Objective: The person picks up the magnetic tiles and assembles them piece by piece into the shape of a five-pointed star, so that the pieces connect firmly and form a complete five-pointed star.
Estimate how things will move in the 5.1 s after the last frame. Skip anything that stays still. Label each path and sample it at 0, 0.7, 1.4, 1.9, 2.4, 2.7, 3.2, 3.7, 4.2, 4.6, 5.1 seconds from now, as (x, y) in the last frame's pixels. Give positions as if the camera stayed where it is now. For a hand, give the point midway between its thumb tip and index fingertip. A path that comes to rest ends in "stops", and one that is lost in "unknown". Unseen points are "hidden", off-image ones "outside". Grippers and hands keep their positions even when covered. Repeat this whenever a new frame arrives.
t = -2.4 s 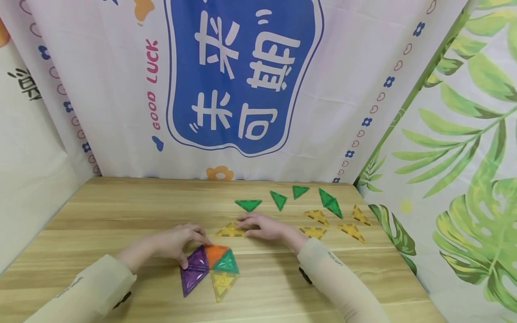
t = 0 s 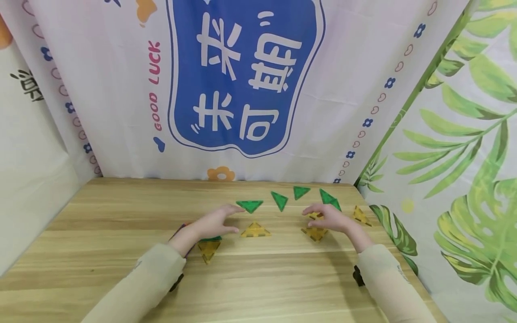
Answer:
yellow spotted triangle tile: (255, 231) (256, 232) (254, 232) (250, 237) (249, 239) stops
yellow spotted triangle tile: (315, 233) (314, 235) (305, 238) (304, 237) (293, 241) (290, 241) (288, 241) (277, 241) (269, 241) (262, 241) (262, 241)
left hand: (235, 220) (245, 227) (244, 232) (237, 236) (234, 240) (239, 239) (242, 239) (242, 237) (242, 237) (243, 238) (242, 233)
right hand: (298, 218) (307, 234) (299, 237) (298, 238) (287, 241) (282, 239) (280, 239) (268, 239) (260, 237) (254, 238) (255, 236)

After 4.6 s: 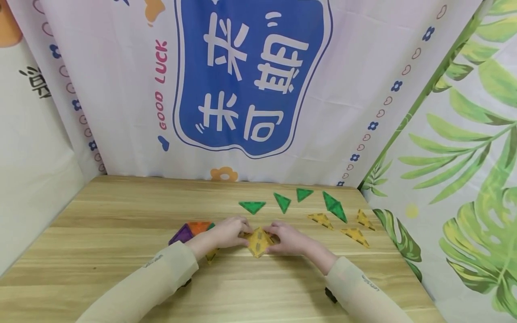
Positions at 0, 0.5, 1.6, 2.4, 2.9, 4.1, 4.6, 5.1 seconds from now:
green triangle tile: (283, 202) (283, 202) (282, 202) (275, 205) hidden (266, 205) (265, 205) (260, 205)
left hand: (246, 238) (244, 234) (248, 215) (241, 217) (239, 213) (239, 207) stops
right hand: (257, 239) (257, 237) (273, 208) (267, 209) unknown

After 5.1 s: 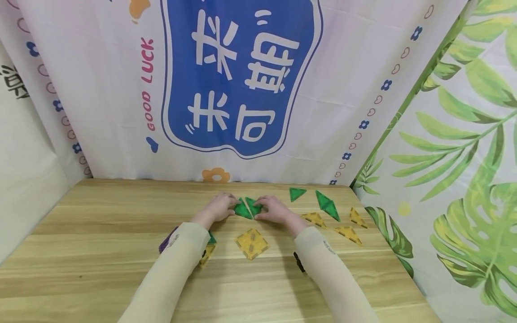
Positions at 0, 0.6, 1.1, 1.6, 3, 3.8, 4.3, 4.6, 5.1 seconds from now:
yellow spotted triangle tile: (314, 218) (314, 218) (314, 218) (314, 218) (300, 224) (301, 225) (301, 225) (301, 225) (297, 228)
left hand: (231, 207) (232, 207) (239, 206) (250, 216) unknown
right hand: (247, 211) (245, 212) (263, 205) (289, 208) (293, 225) (306, 223) (326, 227) (333, 229) (333, 230)

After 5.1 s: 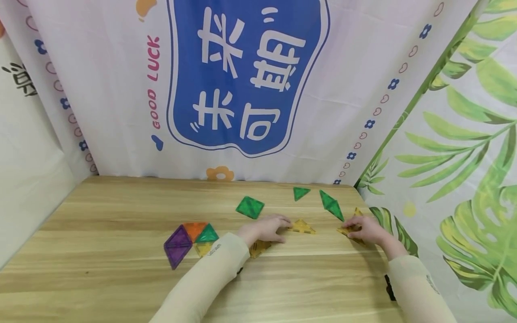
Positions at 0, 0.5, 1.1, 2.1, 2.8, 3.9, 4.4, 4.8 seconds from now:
yellow spotted triangle tile: (301, 227) (293, 223) (287, 224) (283, 221) (283, 222) (283, 225) stops
yellow spotted triangle tile: (348, 232) (342, 234) (330, 234) (325, 232) (313, 230) (296, 226) stops
left hand: (283, 233) (275, 230) (270, 226) (274, 223) (274, 225) stops
right hand: (337, 230) (330, 231) (318, 230) (315, 229) (303, 226) (289, 225) stops

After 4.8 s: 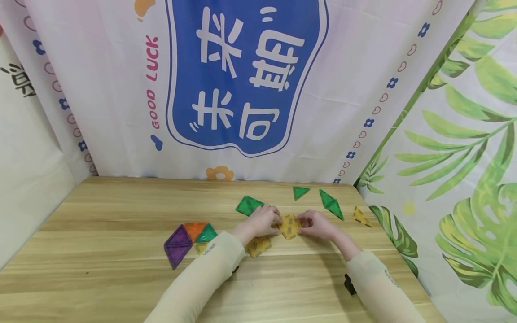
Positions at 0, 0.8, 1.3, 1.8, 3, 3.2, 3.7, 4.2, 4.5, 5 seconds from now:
green triangle tile: (300, 192) (300, 192) (299, 192) (295, 195) (295, 198) (295, 198) (295, 198) (296, 198) (292, 199) (286, 201)
green triangle tile: (326, 198) (326, 198) (326, 198) (326, 198) (325, 197) (320, 198) (311, 197) (304, 202) (299, 203) (293, 206)
green triangle tile: (334, 208) (334, 208) (334, 208) (334, 208) (330, 205) (326, 205) (318, 205) (313, 205) (308, 206) (303, 207)
left hand: (274, 228) (269, 230) (268, 230) (269, 229) (269, 227) (270, 226) (271, 214) (273, 211) stops
right hand: (289, 225) (301, 205) (291, 200) (288, 202) (316, 203) (315, 204) (306, 204) (300, 205) (295, 205) (289, 208)

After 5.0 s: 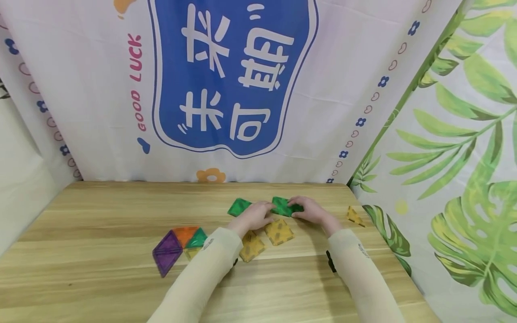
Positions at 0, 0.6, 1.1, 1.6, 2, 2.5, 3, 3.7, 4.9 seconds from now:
green triangle tile: (296, 209) (296, 209) (295, 211) (301, 219) (305, 225) stops
yellow spotted triangle tile: (353, 216) (353, 216) (353, 216) (353, 216) (353, 216) (353, 215) (352, 215) (342, 216) (327, 220)
left hand: (268, 212) (274, 210) (272, 210) (272, 209) (280, 213) (289, 231) (294, 238) stops
right hand: (282, 209) (284, 207) (285, 210) (292, 220) (296, 224) (323, 212) (340, 215) (330, 218) (317, 223)

